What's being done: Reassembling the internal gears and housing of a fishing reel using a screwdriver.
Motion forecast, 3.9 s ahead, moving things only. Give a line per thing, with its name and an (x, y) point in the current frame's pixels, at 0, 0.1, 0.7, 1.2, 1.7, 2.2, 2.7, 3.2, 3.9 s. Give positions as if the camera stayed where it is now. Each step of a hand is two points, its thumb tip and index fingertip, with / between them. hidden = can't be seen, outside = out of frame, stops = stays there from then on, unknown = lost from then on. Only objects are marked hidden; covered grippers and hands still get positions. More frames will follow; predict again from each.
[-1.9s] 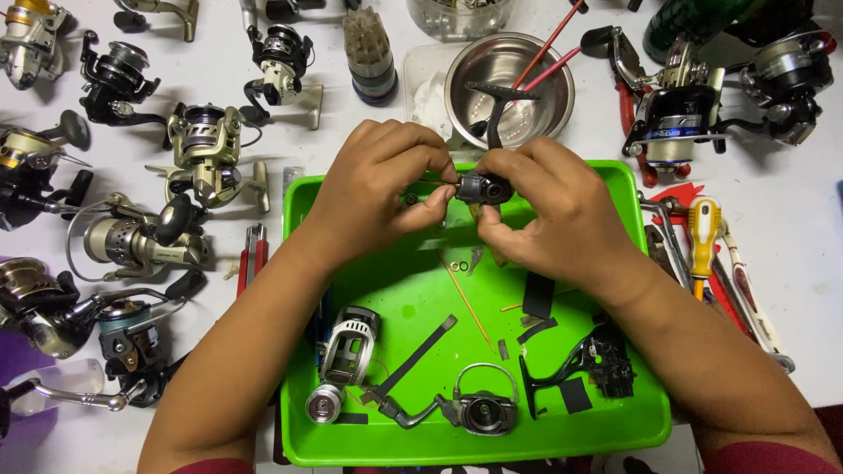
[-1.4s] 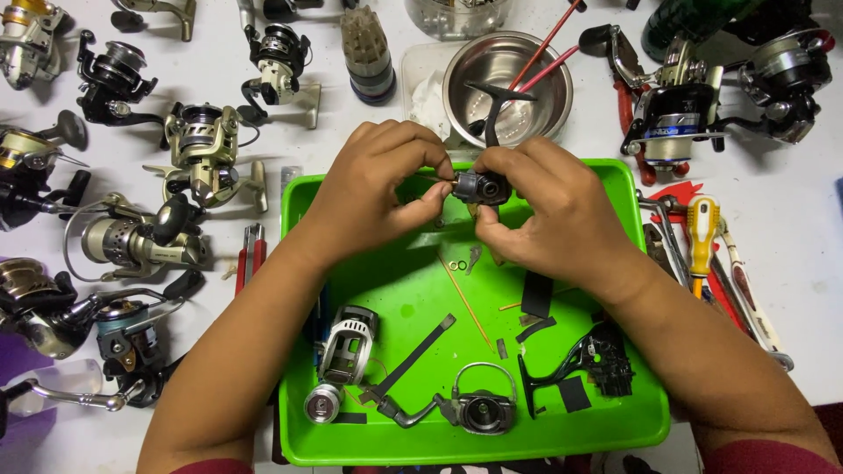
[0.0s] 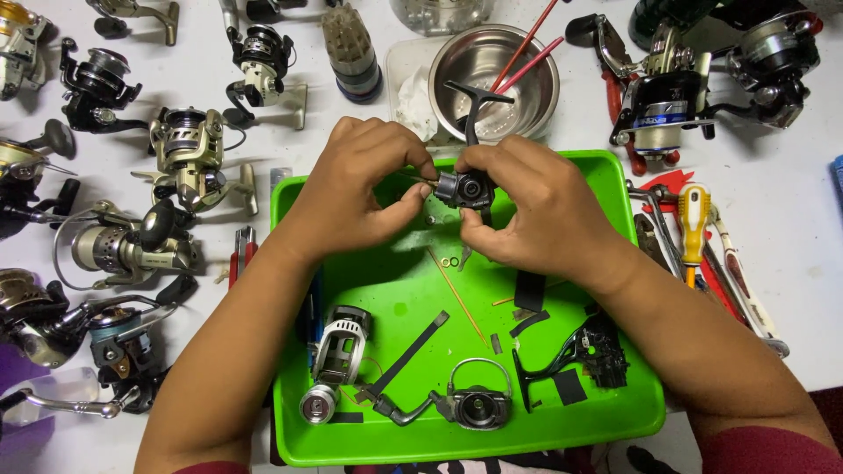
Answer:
dark grey fishing reel body: (469, 187) (467, 191) (462, 198) (421, 177) (408, 163) (392, 146) (404, 146) (397, 149) (376, 135)
yellow screwdriver: (693, 230) (693, 230) (693, 230) (693, 230) (693, 230) (693, 230) (693, 230) (716, 235) (723, 113)
left hand: (425, 187)/(425, 181) (422, 185)/(422, 182) (424, 171)/(426, 146) (377, 123)/(447, 115) (358, 107)/(438, 112) (336, 101)/(407, 114) (347, 94)/(407, 113) (334, 97)/(398, 119) (345, 111)/(401, 96)
right hand: (470, 207)/(463, 168) (468, 210)/(460, 171) (464, 210)/(453, 178) (445, 199)/(432, 128) (588, 253)/(550, 203) outside (826, 290)/(826, 259) (682, 229)/(713, 197) (767, 187)/(763, 130)

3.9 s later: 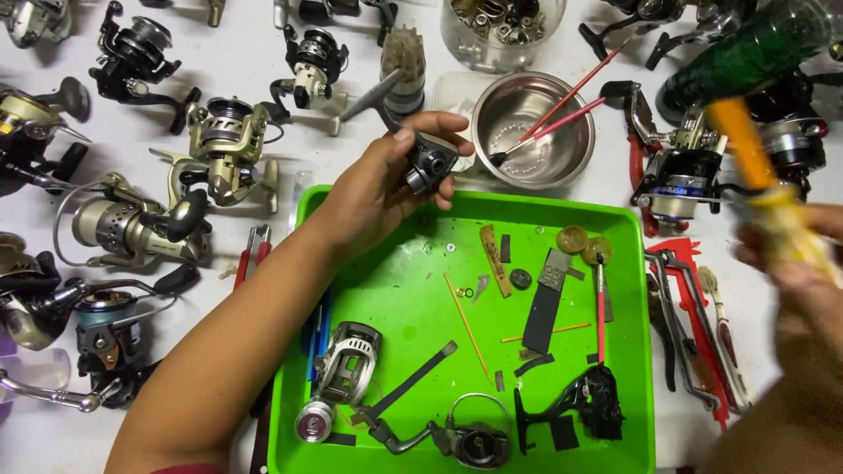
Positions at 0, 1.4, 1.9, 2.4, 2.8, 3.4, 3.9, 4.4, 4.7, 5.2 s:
dark grey fishing reel body: (432, 159) (418, 190) (427, 199) (425, 204) (431, 201) (440, 206) (433, 210) (442, 208) stops
yellow screwdriver: (774, 204) (568, 237) (525, 239) (524, 242) (529, 245) (535, 255) (527, 258) (542, 251) (546, 257) (553, 254)
left hand: (409, 132)/(462, 126) (354, 132)/(440, 154) (381, 157)/(470, 172) (390, 172)/(476, 183) (407, 192)/(481, 199) (418, 232)/(485, 210) (412, 229)/(481, 213) (420, 210)/(485, 207) (415, 197)/(491, 196) (426, 204)/(495, 194)
right hand: (784, 272)/(782, 219) (581, 274)/(572, 229) (538, 267)/(525, 224) (535, 272)/(522, 229) (534, 270)/(520, 234) (522, 267)/(510, 231) (519, 266)/(510, 236) (536, 257)/(539, 245) (533, 253)/(538, 238) (541, 253)/(545, 245)

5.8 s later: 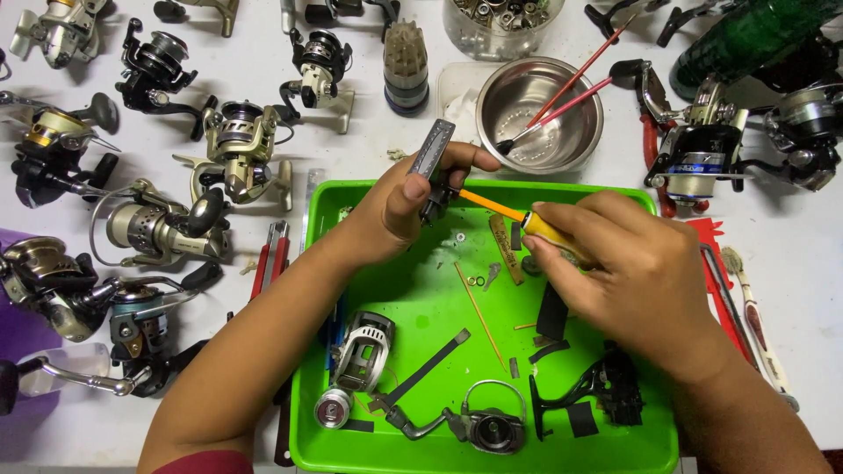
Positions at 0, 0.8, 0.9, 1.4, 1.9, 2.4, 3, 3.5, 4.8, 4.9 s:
left hand: (420, 177)/(490, 171) (416, 171)/(491, 170) (414, 168)/(489, 167) (412, 164)/(487, 158) (406, 165)/(486, 153) (409, 161)/(486, 158) (396, 153)/(479, 169) (406, 161)/(484, 168) (412, 167)/(455, 177) (412, 168)/(460, 175)
right hand: (533, 236)/(540, 216) (539, 234)/(537, 218) (535, 228)/(540, 206) (532, 224)/(534, 211) (529, 220)/(534, 203) (526, 231)/(531, 212) (518, 242)/(531, 204) (524, 248)/(538, 204) (549, 233)/(535, 204) (549, 230)/(535, 208)

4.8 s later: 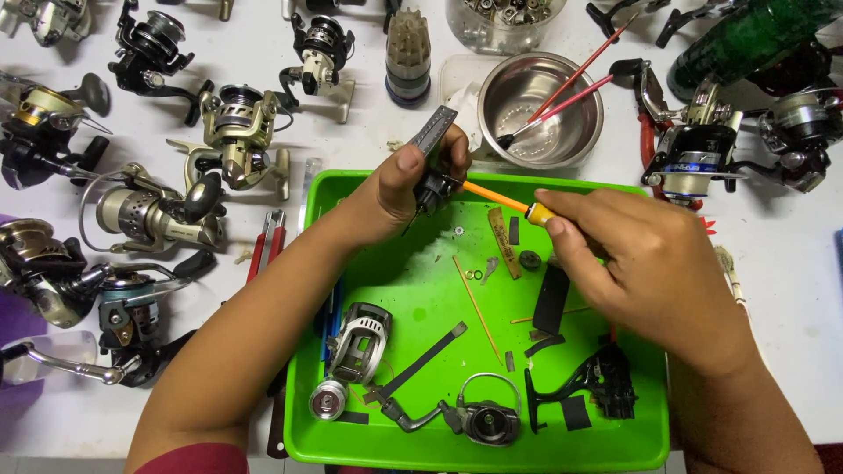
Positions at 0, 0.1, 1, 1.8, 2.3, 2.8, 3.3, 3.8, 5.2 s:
dark grey fishing reel body: (436, 183) (435, 185) (438, 190) (437, 190) (433, 186) (434, 186) (430, 178) (429, 175) (408, 149)
yellow screwdriver: (539, 213) (539, 214) (541, 218) (542, 218) (549, 220) (556, 221) (499, 162) (498, 161) (581, 175)
left hand: (418, 155)/(459, 168) (418, 156)/(464, 166) (421, 153)/(467, 172) (420, 153)/(466, 168) (415, 147)/(462, 163) (409, 137)/(464, 148) (422, 149)/(459, 132) (422, 148)/(451, 112) (284, 95)/(411, 94)
right hand: (553, 225)/(540, 196) (554, 223)/(540, 200) (552, 248)/(547, 195) (551, 245)/(551, 184) (559, 237)/(552, 199) (497, 224)/(502, 223) (448, 167)/(449, 169) (438, 166)/(445, 156) (572, 218)/(572, 147)

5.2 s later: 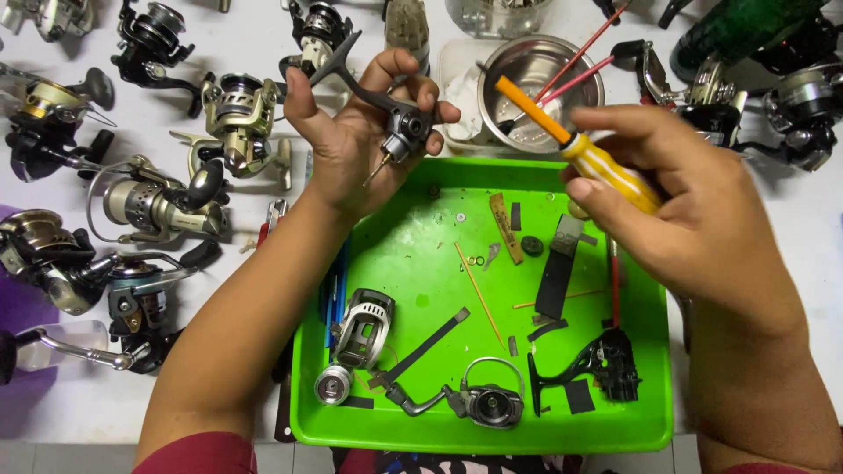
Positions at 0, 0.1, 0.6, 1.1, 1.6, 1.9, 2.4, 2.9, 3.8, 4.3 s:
dark grey fishing reel body: (408, 130) (409, 129) (411, 132) (419, 145) (423, 149) (423, 150) (419, 152) (421, 151) (426, 156) (424, 160)
yellow screwdriver: (581, 151) (592, 153) (530, 191) (520, 192) (515, 198) (513, 200) (506, 199) (505, 198) (515, 196) (515, 198)
left hand: (285, 77)/(410, 75) (287, 77)/(411, 85) (290, 68)/(412, 104) (307, 81)/(403, 131) (318, 93)/(404, 137) (320, 96)/(407, 137) (344, 126)/(404, 144) (346, 140)/(409, 147) (356, 138)/(413, 149) (357, 134)/(414, 148)
right hand: (573, 195)/(572, 124) (594, 193)/(604, 140) (547, 217)/(539, 182) (536, 218)/(529, 183) (527, 222)/(521, 192) (523, 223)/(517, 192) (506, 212)/(502, 182) (510, 205)/(506, 182) (505, 208)/(526, 174) (505, 207)/(520, 187)

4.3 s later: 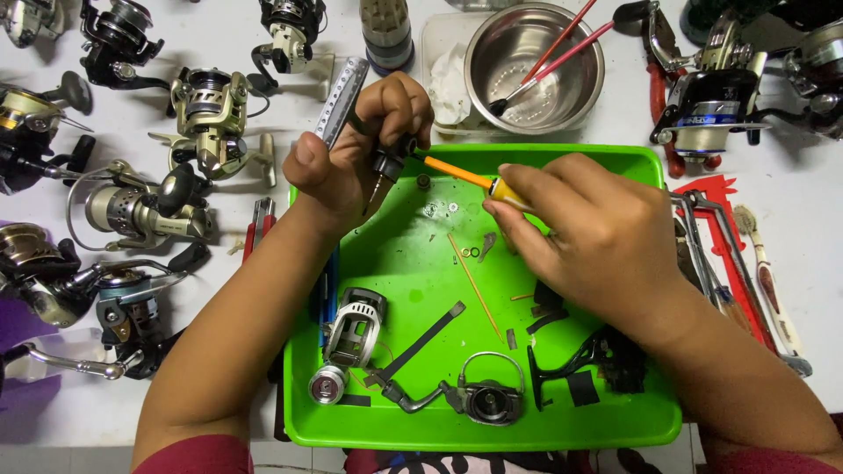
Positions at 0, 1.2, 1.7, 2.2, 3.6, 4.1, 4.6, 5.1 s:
left hand: (307, 136)/(385, 142) (326, 151)/(387, 143) (321, 142)/(387, 144) (298, 128)/(378, 141) (312, 156)/(387, 146) (308, 152)/(385, 149) (302, 139)/(380, 140) (315, 142)/(386, 144)
right hand: (491, 200)/(507, 177) (507, 200)/(510, 198) (499, 203)/(520, 167) (516, 186)/(517, 182) (516, 199)/(521, 185) (515, 199)/(517, 191) (506, 201)/(518, 177) (501, 209)/(518, 160)

